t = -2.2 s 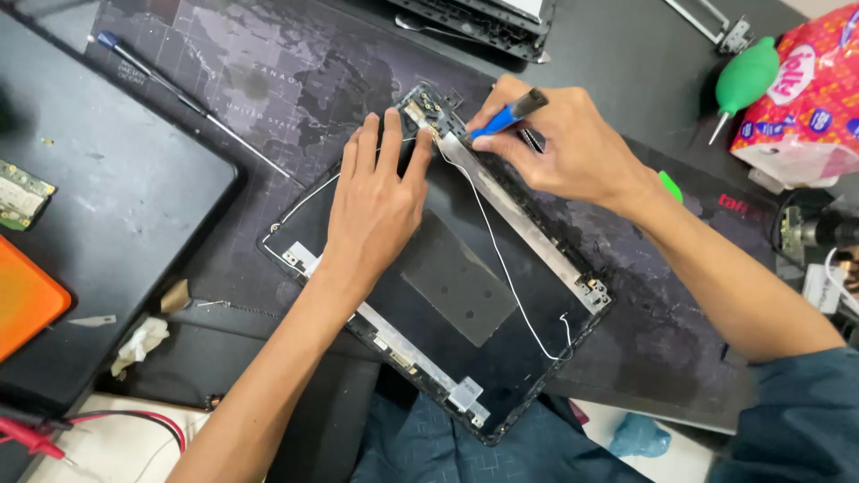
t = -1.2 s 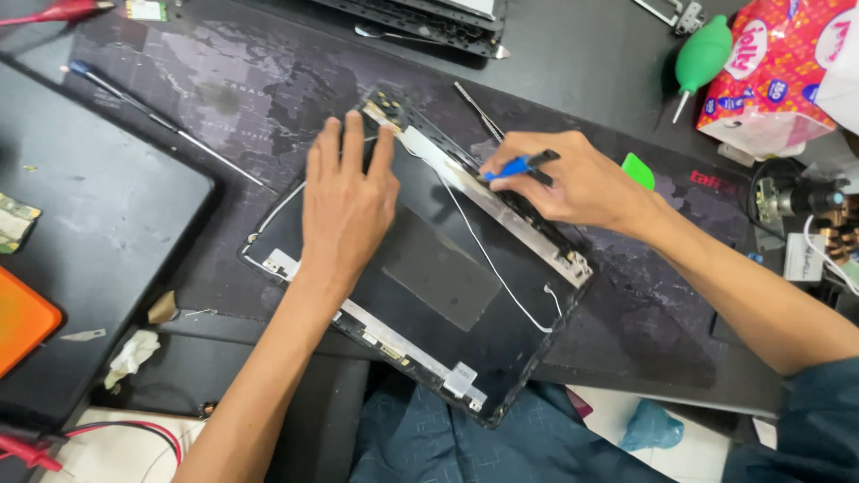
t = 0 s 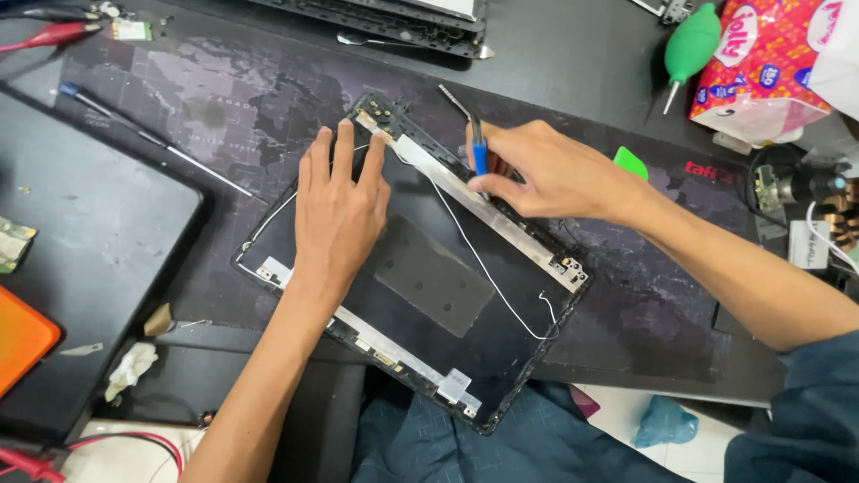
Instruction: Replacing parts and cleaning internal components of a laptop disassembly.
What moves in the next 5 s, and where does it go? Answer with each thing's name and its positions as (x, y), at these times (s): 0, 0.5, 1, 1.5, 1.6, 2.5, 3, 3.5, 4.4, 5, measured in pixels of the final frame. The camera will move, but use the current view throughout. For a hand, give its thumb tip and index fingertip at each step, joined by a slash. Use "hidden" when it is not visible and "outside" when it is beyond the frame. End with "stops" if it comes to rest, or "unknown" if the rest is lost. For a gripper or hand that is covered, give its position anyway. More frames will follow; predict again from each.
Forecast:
blue-handled craft knife: (479, 154) (587, 126) (528, 159) (529, 157) (541, 162) (513, 168) (498, 188) (487, 150) (492, 134) (442, 142)
black laptop lid cover: (413, 264) (405, 260) (400, 246) (392, 247) stops
left hand: (376, 180)/(375, 133) (348, 166)/(337, 128) (432, 193)/(436, 147) (435, 196)/(437, 155) (435, 197)/(435, 156) (432, 203)/(436, 160) (430, 202)/(428, 157) (433, 207)/(435, 164) stops
right hand: (472, 188)/(480, 160) (550, 150)/(548, 129) (497, 182)/(493, 162) (501, 180)/(505, 166) (512, 188)/(515, 177) (490, 186)/(494, 172) (490, 201)/(484, 186) (468, 172)/(473, 155) (462, 160)/(468, 149) (432, 159)/(434, 146)

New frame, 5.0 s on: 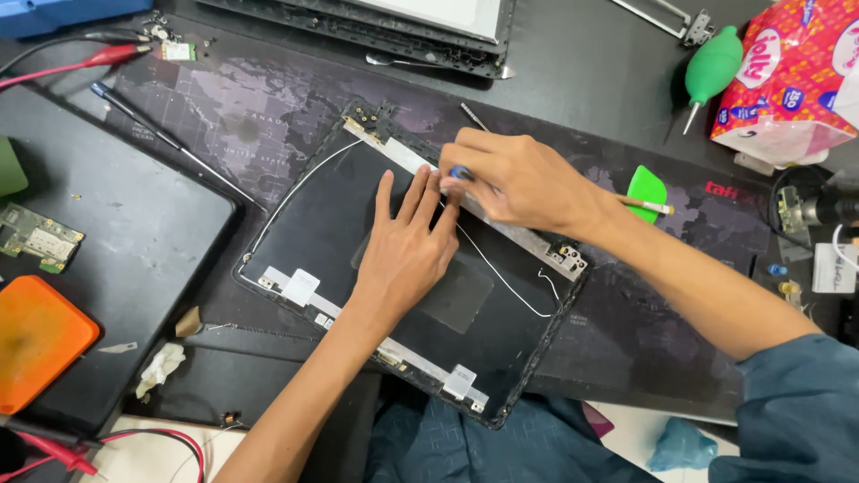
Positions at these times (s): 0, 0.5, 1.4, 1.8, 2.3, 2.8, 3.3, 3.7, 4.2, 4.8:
blue-handled craft knife: (459, 173) (458, 164) (550, 141) (546, 150) stops
green rubber air blower: (713, 67) (713, 67) (713, 67) (709, 59) (678, 63) (519, 157) (489, 143) (472, 118) (438, 83) (385, 47)
left hand: (450, 231)/(452, 189) (451, 241)/(453, 199) (448, 235)/(458, 195) (450, 240)/(463, 200) (450, 241)/(457, 203) (443, 235)/(452, 190) (447, 232)/(457, 181) (453, 228)/(449, 177) (453, 227)/(447, 176) (448, 226)/(442, 174)
right hand: (450, 188)/(453, 176) (442, 184)/(455, 169) (540, 169)/(563, 143) (681, 83)/(742, 47) (713, 91)/(687, 67) (617, 57)/(511, 157) (553, 39)/(488, 120) (530, 13)/(475, 97) outside/(438, 69) outside/(417, 39)

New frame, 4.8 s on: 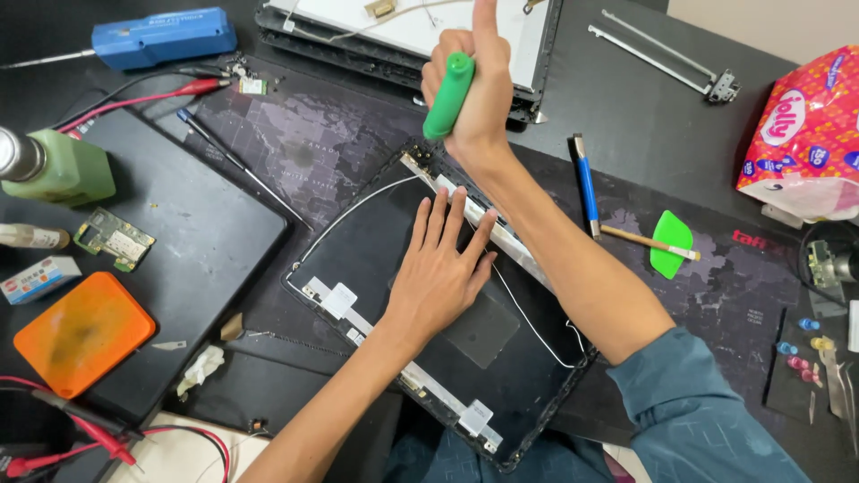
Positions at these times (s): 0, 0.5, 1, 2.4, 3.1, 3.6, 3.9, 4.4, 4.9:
blue-handled craft knife: (587, 186) (587, 186) (587, 186) (587, 186) (653, 273) (601, 306) (585, 358) (569, 335) (595, 300)
green rubber air blower: (450, 95) (423, 87) (409, 101) (706, 194) (796, 201) stops
left hand: (491, 257)/(489, 208) (488, 257)/(486, 210) (489, 256)/(480, 217) (488, 246)/(492, 209) (543, 324)/(561, 287) (538, 324)/(561, 289) (532, 325)/(558, 286) (540, 322)/(558, 285) (539, 319)/(557, 285)
right hand: (499, 2)/(477, 88) outside/(447, 71) (439, 12)/(436, 86) (639, 193)/(689, 160) (647, 285)/(664, 264) (601, 317)/(599, 305) (594, 367)/(585, 363) (584, 344)/(576, 341) (630, 321)/(605, 305)

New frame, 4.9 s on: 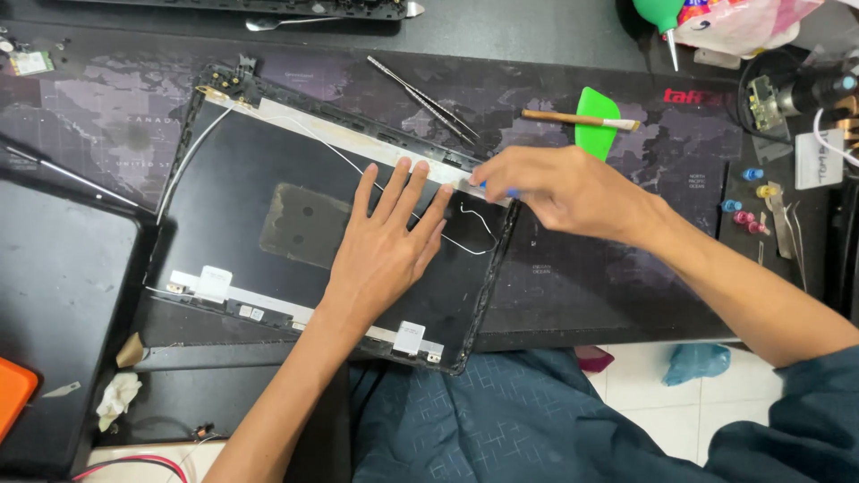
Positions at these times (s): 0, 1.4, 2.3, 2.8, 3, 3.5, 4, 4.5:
blue-handled craft knife: (499, 190) (497, 187) (477, 147) (460, 137) (499, 139) (458, 138) (438, 137) (446, 140)
right hand: (528, 203)/(494, 194) (526, 192)/(478, 187) (454, 173)/(443, 156) (437, 162)/(434, 146) (471, 167)/(468, 152) (449, 162)/(445, 144) (447, 162)/(425, 150) (476, 144)/(435, 155)

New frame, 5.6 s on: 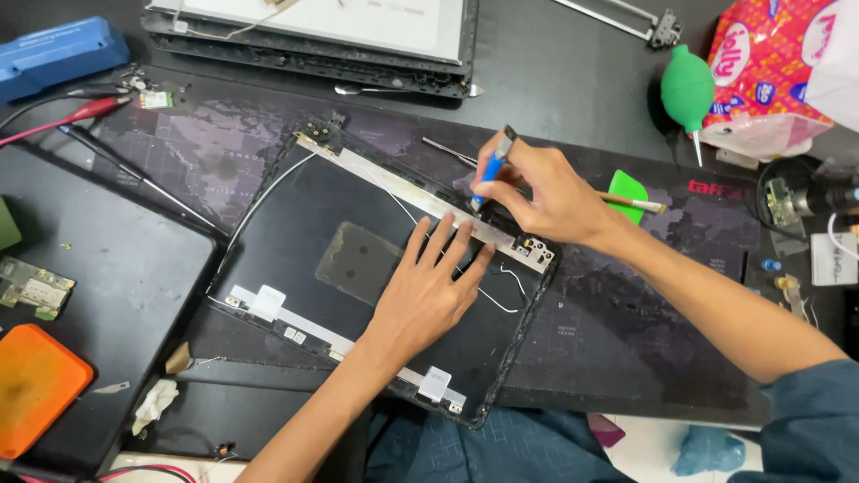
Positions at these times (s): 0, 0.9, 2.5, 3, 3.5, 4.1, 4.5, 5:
blue-handled craft knife: (493, 168) (469, 179) (595, 258) (602, 252) (601, 243) (648, 248) (604, 266) (574, 294)
right hand: (479, 191)/(480, 176) (458, 195)/(453, 184) (567, 270)/(574, 242) (567, 262)/(571, 238) (561, 253)/(566, 245) (624, 251)/(613, 244) (569, 272)/(576, 248) (569, 304)/(556, 263)

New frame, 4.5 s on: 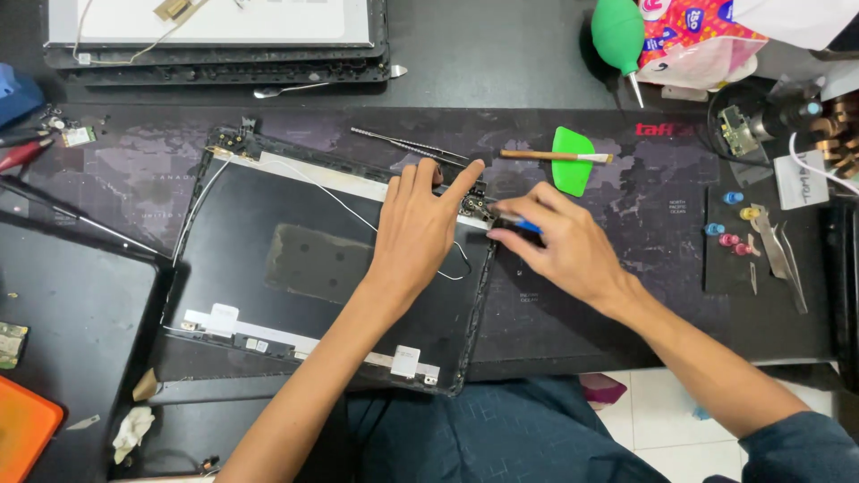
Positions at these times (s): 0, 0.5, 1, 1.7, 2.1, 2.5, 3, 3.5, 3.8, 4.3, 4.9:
blue-handled craft knife: (526, 225) (507, 259) (577, 159) (504, 188) (495, 189) (504, 189) (532, 162) (534, 190) (534, 190) (534, 190) hidden
green rubber air blower: (617, 32) (617, 32) (617, 32) (617, 32) (617, 32) (617, 32) (617, 32) (603, 31) (603, 48) (553, 191) (519, 176)
left hand: (448, 205)/(477, 161) (460, 239)/(459, 222) (457, 278)/(465, 259) (448, 276)/(465, 251) stops
right hand: (494, 238)/(497, 213) (506, 270)/(483, 231) (552, 183)/(551, 156) (484, 207)/(484, 187) (481, 207)/(481, 190) (487, 210)/(489, 193) (509, 184)/(525, 152) (580, 61)/(621, 6) (641, 43)/(612, 20) (615, 94)/(564, 184) (564, 75)/(547, 170)

